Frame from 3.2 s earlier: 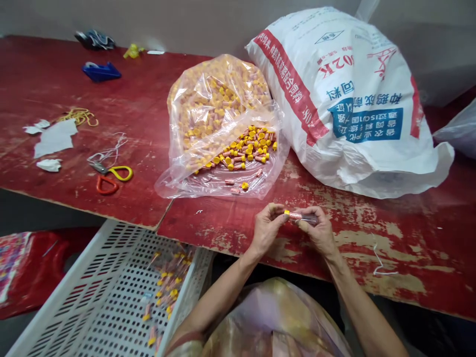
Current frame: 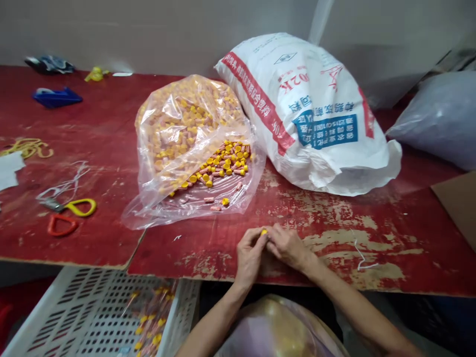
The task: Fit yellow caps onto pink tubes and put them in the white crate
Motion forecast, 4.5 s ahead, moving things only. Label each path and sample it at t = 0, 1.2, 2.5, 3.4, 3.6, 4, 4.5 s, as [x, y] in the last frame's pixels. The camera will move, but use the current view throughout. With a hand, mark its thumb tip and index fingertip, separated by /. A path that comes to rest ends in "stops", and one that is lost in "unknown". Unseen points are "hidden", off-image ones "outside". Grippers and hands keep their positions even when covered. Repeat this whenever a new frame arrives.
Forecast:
clear plastic tube: hidden hidden hidden hidden hidden [346, 195] [305, 228]
left hand: [269, 233]/[269, 228] [132, 286]/[137, 284] [268, 230]/[270, 225] [179, 224]/[183, 220] [240, 176]/[240, 175] [238, 177]/[241, 176] [286, 224]/[283, 222]
right hand: [268, 243]/[263, 233] [351, 177]/[354, 175] [267, 233]/[260, 225] unknown

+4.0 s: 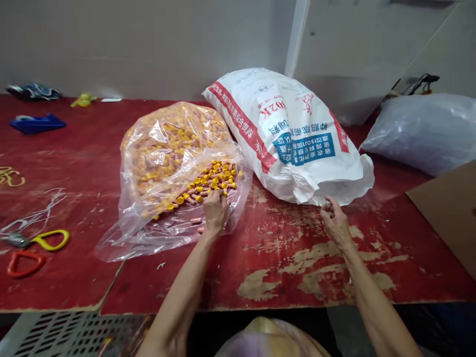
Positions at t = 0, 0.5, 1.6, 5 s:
yellow cap with pink stem: hidden [275, 247] [260, 266] hidden
clear plastic tube: [329, 208] [292, 246] [273, 267] hidden
left hand: [225, 197]/[228, 196] [272, 244]/[270, 242] [253, 227]/[274, 237] [220, 242]/[217, 241]
right hand: [320, 210]/[324, 196] [291, 248]/[280, 239] [267, 272]/[263, 267] unknown

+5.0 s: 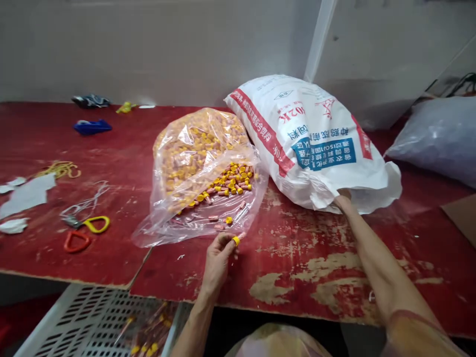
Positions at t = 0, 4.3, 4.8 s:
crumpled white tissue: [13, 226] [62, 241] [125, 236]
left hand: [236, 240]/[233, 238] [57, 251]/[65, 245] [124, 239]/[118, 236]

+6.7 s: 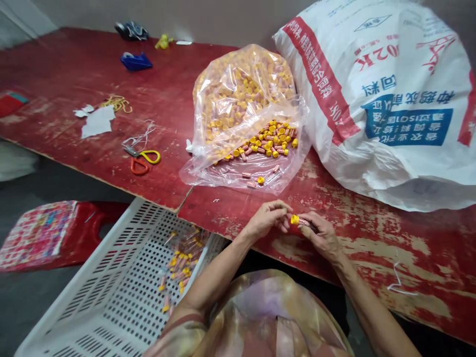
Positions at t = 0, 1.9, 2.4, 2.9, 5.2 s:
clear plastic tube: [309, 225] [242, 222] hidden hidden hidden
yellow cap with pink stem: [295, 219] [233, 223] hidden hidden hidden
left hand: [292, 207]/[290, 210] [235, 219]/[235, 224] [185, 228]/[189, 226] [238, 153]/[240, 153] [188, 212]/[193, 212]
right hand: [299, 227]/[295, 220] [309, 224]/[306, 212] [372, 156]/[367, 161] unknown

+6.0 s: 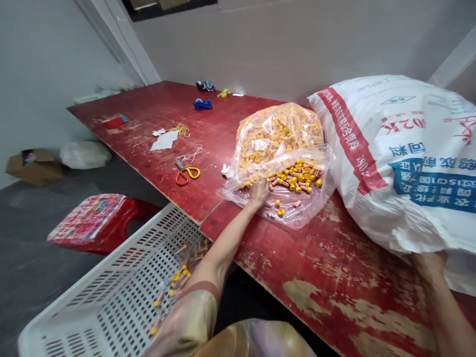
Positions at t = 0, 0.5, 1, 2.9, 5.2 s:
clear plastic tube: hidden [362, 259] [330, 254] hidden hidden
left hand: [268, 182]/[268, 186] [272, 190]/[271, 189] [313, 239]/[307, 237] [211, 236]/[239, 227] [255, 193]/[256, 190]

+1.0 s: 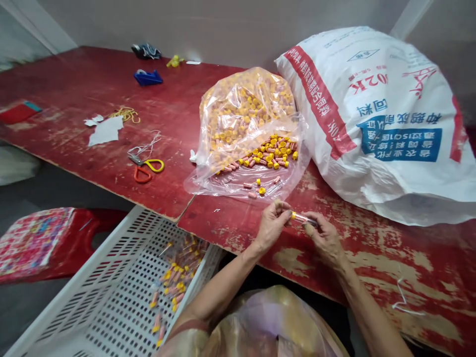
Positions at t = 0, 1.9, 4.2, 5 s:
left hand: [294, 212]/[288, 211] [188, 232]/[219, 215] [231, 177]/[232, 174] [293, 223]/[290, 219]
right hand: [306, 224]/[303, 217] [276, 234]/[276, 226] unknown

